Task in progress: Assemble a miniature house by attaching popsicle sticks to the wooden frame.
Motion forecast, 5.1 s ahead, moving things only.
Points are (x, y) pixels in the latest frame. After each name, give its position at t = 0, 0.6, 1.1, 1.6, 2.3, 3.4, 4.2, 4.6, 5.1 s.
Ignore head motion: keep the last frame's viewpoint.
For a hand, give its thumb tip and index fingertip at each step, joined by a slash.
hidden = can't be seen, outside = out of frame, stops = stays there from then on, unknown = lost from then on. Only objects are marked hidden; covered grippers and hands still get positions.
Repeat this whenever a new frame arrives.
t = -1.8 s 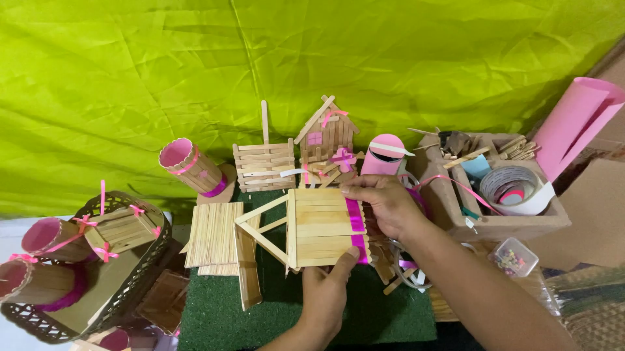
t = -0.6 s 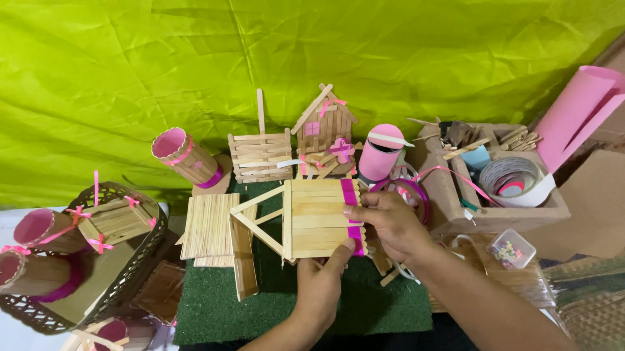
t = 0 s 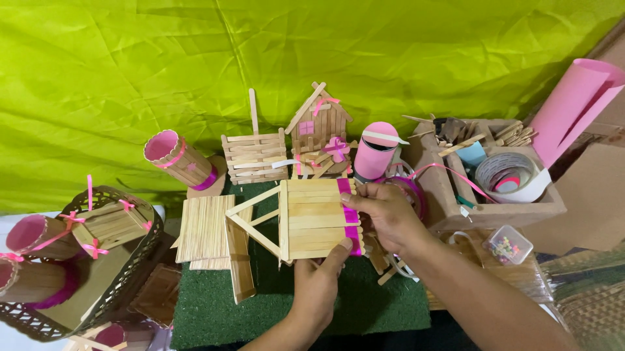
magenta ribbon roll: (410, 196) (410, 196) (386, 204) (391, 195) (413, 166) (396, 169) (388, 174) stops
left hand: (348, 244)/(337, 220) (346, 243)/(341, 241) (347, 244)/(332, 219) (345, 256)/(328, 263) (346, 289)/(335, 287) (343, 286)/(338, 293) (327, 319)/(321, 325) (201, 284)/(196, 254) (226, 232)/(232, 199)
right hand: (340, 199)/(348, 202) (346, 223)/(343, 231) (398, 203)/(400, 207) (394, 221)/(390, 217) (396, 194)/(398, 190) (403, 186)/(404, 171) (366, 239)/(370, 216) (325, 256)/(342, 201) (335, 256)/(349, 208)

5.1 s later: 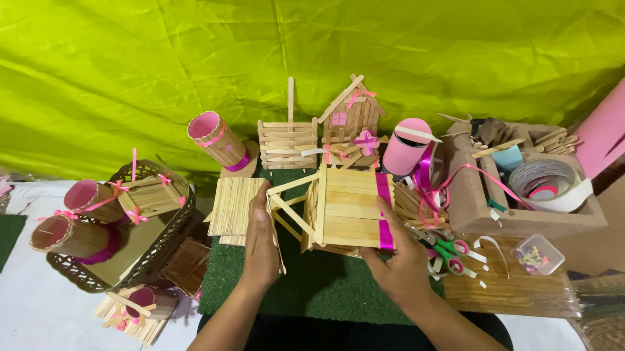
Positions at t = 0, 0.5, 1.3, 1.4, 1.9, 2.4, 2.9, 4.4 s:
popsicle stick house frame with magenta band: (344, 209) (343, 209) (364, 202) (371, 202) (336, 244) (323, 247) (294, 244) (300, 216)
popsicle stick roof: (276, 239) (276, 239) (314, 226) (323, 222) (348, 211) (341, 215) stops
left hand: (261, 212)/(266, 183) (260, 192)/(284, 197) (314, 155)/(303, 184) (331, 148)/(314, 178) (385, 133)/(364, 146) (370, 159)/(352, 160) (352, 149)/(333, 140) (316, 242)/(286, 202)
right hand: (363, 248)/(381, 202) (357, 249)/(383, 198) (385, 236)/(406, 197) (382, 232)/(401, 198) (357, 237)/(361, 244) (359, 236)/(359, 229) (361, 241)/(364, 241) (307, 263)/(310, 239)

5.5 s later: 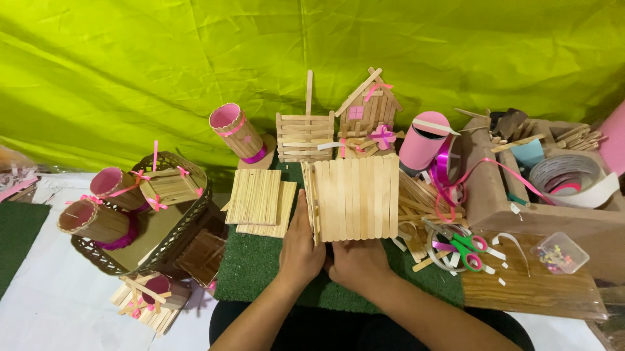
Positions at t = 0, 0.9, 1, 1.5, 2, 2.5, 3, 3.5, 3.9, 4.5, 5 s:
left hand: (325, 224)/(300, 192) (314, 232)/(303, 192) (314, 233)/(303, 191) (315, 232)/(301, 191) (317, 228)/(299, 191) (318, 224)/(301, 192) (318, 225)/(302, 191) (316, 226)/(300, 191) (314, 227)/(296, 192) (323, 229)/(295, 193) (323, 255)/(296, 219)
right hand: (325, 251)/(332, 219) (328, 245)/(332, 239) (330, 246)/(334, 242) (329, 247)/(330, 240) (331, 249)/(331, 235) (328, 238)/(333, 233) (332, 233)/(331, 217) (339, 231)/(338, 215) (357, 234)/(355, 221) (333, 230)/(329, 214) (335, 241)/(330, 225)

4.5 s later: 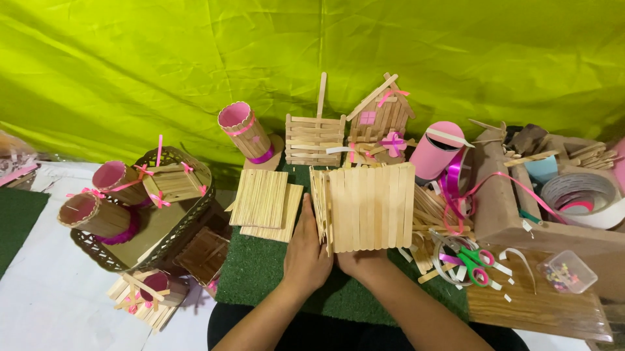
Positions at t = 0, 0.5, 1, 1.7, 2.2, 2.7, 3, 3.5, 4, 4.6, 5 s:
popsicle stick house frame with magenta band: (321, 210) (321, 213) (319, 216) (320, 218) (323, 216) (329, 226) (329, 226) (329, 225) (337, 235) (347, 246) (345, 248)
popsicle stick roof: (370, 208) (370, 208) (370, 208) (370, 208) (370, 208) (380, 206) (378, 206) (378, 205) (383, 205) (368, 197) (369, 199)
left hand: (334, 235)/(306, 197) (333, 263)/(306, 224) (322, 267)/(313, 251) (324, 264)/(322, 255) (324, 259)/(317, 248) (342, 264)/(336, 256) (342, 262)/(336, 257) (322, 261)/(316, 243) (307, 217)/(308, 199) (318, 249)/(317, 247) (321, 255)/(320, 253)
right hand: (342, 236)/(338, 220) (344, 248)/(340, 232) (396, 267)/(388, 265) (392, 254)/(389, 251) (393, 255)/(394, 262) (401, 243)/(401, 253) (400, 247)/(400, 258) (401, 242)/(396, 245) (410, 246)/(420, 265) (419, 202)/(408, 207) (416, 220)/(408, 213)

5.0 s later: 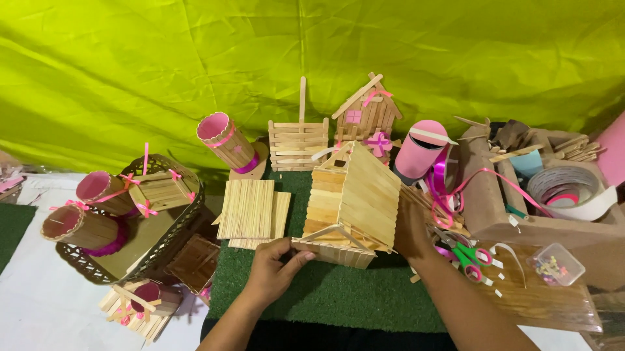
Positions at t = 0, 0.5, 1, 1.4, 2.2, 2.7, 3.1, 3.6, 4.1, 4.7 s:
popsicle stick house frame with magenta band: (335, 247) (339, 256) (357, 260) (358, 263) (362, 262) (360, 264) (358, 268) (364, 273) stops
popsicle stick roof: (356, 197) (357, 205) (368, 206) (368, 208) (373, 207) (378, 203) (372, 203) (351, 202) (345, 208) (346, 205)
left hand: (312, 255)/(310, 253) (296, 257)/(288, 238) (346, 255)/(335, 229) (355, 259)/(337, 249) (349, 249)/(341, 238) (350, 250)/(352, 242) (354, 257)/(350, 243) (353, 255)/(351, 249) stops
right hand: (406, 216)/(398, 210) (419, 235)/(419, 228) (401, 269)/(404, 265) (398, 275)/(402, 266) (401, 272)/(402, 265) (371, 255)/(373, 240) (367, 257)/(370, 249) (355, 238)/(337, 225) (354, 229)/(338, 226) (353, 235)/(354, 240)

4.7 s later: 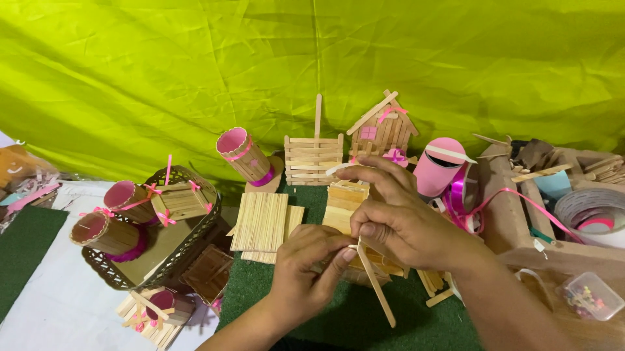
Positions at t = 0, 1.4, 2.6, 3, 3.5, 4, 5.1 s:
popsicle stick roof: (350, 203) (351, 202) (364, 195) (375, 198) (380, 206) (378, 195) (376, 195)
single popsicle stick: (376, 286) (351, 297) (353, 295) (352, 294) (360, 264) (400, 266) (375, 254)
left hand: (356, 252)/(357, 246) (353, 250)/(357, 243) (360, 250)/(360, 214) (358, 248)/(362, 224) (361, 252)/(368, 226) (362, 248)/(364, 228) (358, 250)/(362, 224)
right hand: (357, 232)/(358, 238) (357, 230)/(352, 240) (363, 236)/(359, 235) (378, 239)/(384, 229) (362, 286)/(360, 257) (373, 262)/(363, 245) (376, 266)/(360, 243)

